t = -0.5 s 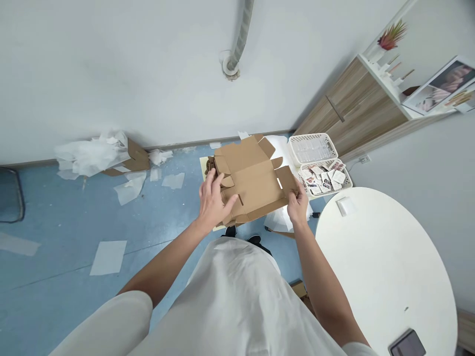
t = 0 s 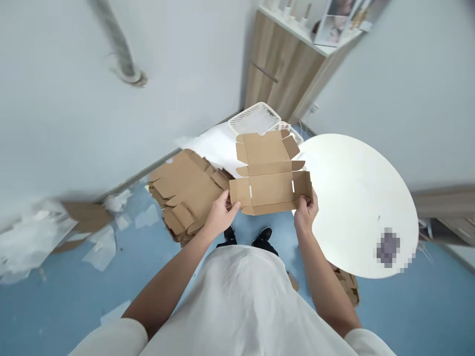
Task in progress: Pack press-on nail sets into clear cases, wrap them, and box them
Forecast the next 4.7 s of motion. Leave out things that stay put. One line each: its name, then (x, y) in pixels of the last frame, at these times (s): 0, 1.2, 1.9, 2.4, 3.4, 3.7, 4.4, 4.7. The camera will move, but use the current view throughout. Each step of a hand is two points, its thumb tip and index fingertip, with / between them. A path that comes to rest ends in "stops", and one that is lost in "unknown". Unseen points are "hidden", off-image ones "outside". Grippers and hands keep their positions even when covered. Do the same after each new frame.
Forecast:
brown cardboard mailer box: (269, 175) (345, 209) (338, 210) (336, 208) (330, 206) stops
left hand: (239, 204)/(239, 191) (325, 207)/(320, 192) (318, 221)/(327, 211) (317, 219)/(332, 202) (305, 207)/(300, 189) (304, 202)/(303, 196) (308, 198)/(306, 197) (308, 197)/(308, 196)
right hand: (305, 197)/(309, 184) (360, 240)/(361, 236) (358, 213)/(354, 210) (358, 219)/(350, 217) (325, 232)/(338, 212) (324, 229)/(336, 210) stops

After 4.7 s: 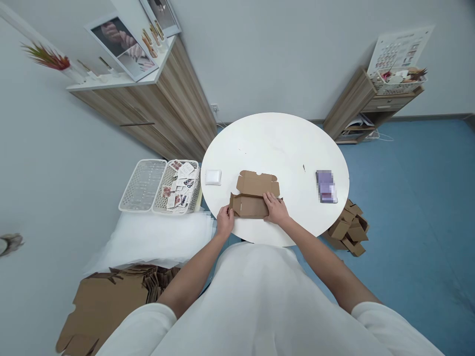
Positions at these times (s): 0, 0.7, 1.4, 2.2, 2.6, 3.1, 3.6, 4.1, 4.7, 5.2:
brown cardboard mailer box: (255, 196) (254, 198) (254, 199) (256, 199) (262, 198) (263, 197) (266, 197) (268, 194) (274, 187) (273, 186)
left hand: (231, 211)/(233, 207) (237, 213)/(240, 206) (240, 215)/(239, 211) (251, 227)/(245, 196) (255, 224)/(248, 196) (259, 224)/(250, 196) (262, 225)/(253, 198) (259, 216)/(254, 206) (265, 211)/(255, 199) (221, 202)/(221, 197)
right hand: (265, 219)/(263, 195) (267, 221)/(261, 198) (265, 229)/(259, 200) (269, 228)/(262, 200) (293, 209)/(297, 202) (281, 208)/(284, 202) (283, 210)/(282, 207) (284, 213)/(285, 208) (288, 210)/(291, 202) (246, 203)/(247, 200)

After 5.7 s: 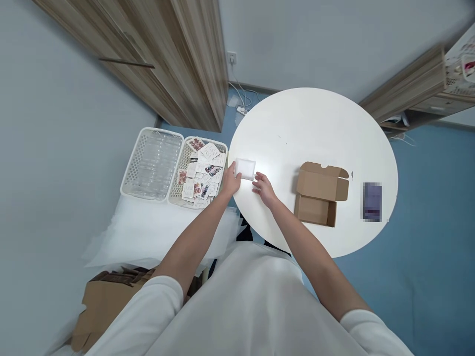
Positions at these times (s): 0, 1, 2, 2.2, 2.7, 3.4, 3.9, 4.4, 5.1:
brown cardboard mailer box: (319, 195) (319, 195) (319, 195) (319, 195) (319, 194) (318, 207) (308, 212) (309, 213) (314, 211)
white foam-wrapped nail case: (245, 169) (299, 198) (312, 208) (309, 207) (309, 207) (309, 207) hidden hidden hidden
left hand: (240, 174)/(235, 162) (293, 207)/(293, 195) (307, 214)/(304, 201) (298, 190)/(288, 186) (306, 187)/(297, 179) (297, 192)/(301, 194) (296, 217)/(286, 207) (292, 227)/(294, 210) (300, 213)/(298, 201)
right hand: (256, 182)/(256, 173) (310, 212)/(309, 207) (333, 220)/(329, 213) (350, 205)/(345, 199) (356, 182)/(336, 187) (357, 204)/(338, 199) (328, 220)/(327, 214) (327, 232)/(329, 217) (343, 218)/(333, 208)

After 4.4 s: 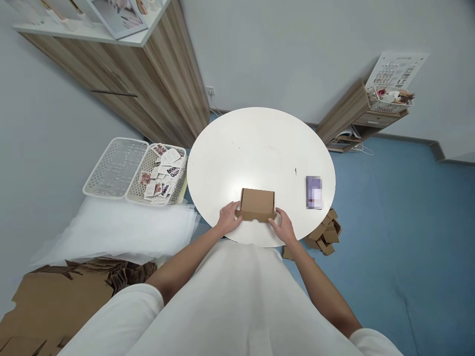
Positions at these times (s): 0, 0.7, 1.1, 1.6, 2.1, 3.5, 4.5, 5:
brown cardboard mailer box: (257, 205) (256, 200) (257, 196) (257, 197) (257, 198) (259, 216) (323, 240) (337, 222)
left hand: (239, 217)/(242, 203) (242, 201)/(243, 193) (242, 196)/(241, 184) (243, 196)/(242, 190) (241, 192)/(243, 194) (244, 220)/(239, 206) (353, 247)/(344, 226) (364, 245)/(360, 230)
right hand: (271, 220)/(275, 208) (276, 203)/(274, 197) (275, 191)/(277, 202) (274, 190)/(278, 203) (277, 194)/(272, 195) (265, 221)/(274, 214) (368, 262)/(367, 258) (378, 255)/(384, 254)

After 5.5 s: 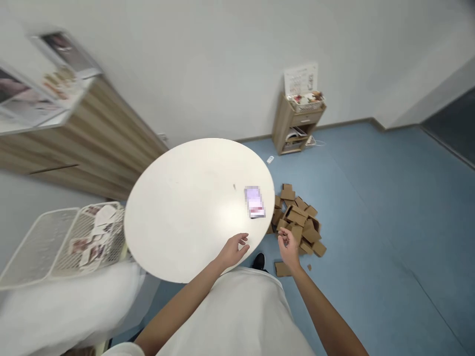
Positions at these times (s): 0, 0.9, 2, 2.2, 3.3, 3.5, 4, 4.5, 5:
card of pink press-on nails: hidden hidden (72, 262) (82, 261) (81, 252) (81, 249) (121, 250) (159, 249) (153, 242)
left hand: (249, 246)/(249, 237) (132, 300)/(137, 289) (59, 265)/(69, 258) unknown
right hand: (281, 237)/(281, 229) (142, 276)/(150, 270) (91, 256)/(87, 255) (90, 254)/(82, 254) (93, 252)/(97, 242) (90, 248)/(94, 243) (125, 247)/(135, 238) (163, 238)/(169, 230) (160, 243)/(162, 240)

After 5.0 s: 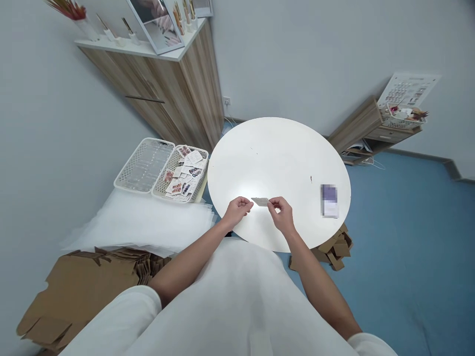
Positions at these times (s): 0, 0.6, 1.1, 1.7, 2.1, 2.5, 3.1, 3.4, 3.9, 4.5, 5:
card of pink press-on nails: (260, 202) (249, 199) (245, 203) (227, 196) (226, 194) (225, 191) (223, 182) stops
left hand: (253, 205)/(251, 206) (244, 201)/(242, 203) (238, 205)/(237, 202) (225, 205)/(223, 193) (221, 204)/(221, 192) (220, 211)/(223, 199) (220, 200)/(221, 189) (220, 199)/(221, 188) (221, 201)/(221, 188) (209, 223)/(204, 208) (165, 241)/(164, 223)
right hand: (270, 205)/(268, 203) (257, 208)/(263, 193) (249, 213)/(253, 195) (230, 205)/(233, 191) (229, 201)/(232, 189) (224, 209)/(228, 199) (222, 199)/(225, 190) (223, 198)/(225, 189) (223, 200)/(226, 191) (229, 213)/(225, 202) (188, 212)/(183, 202)

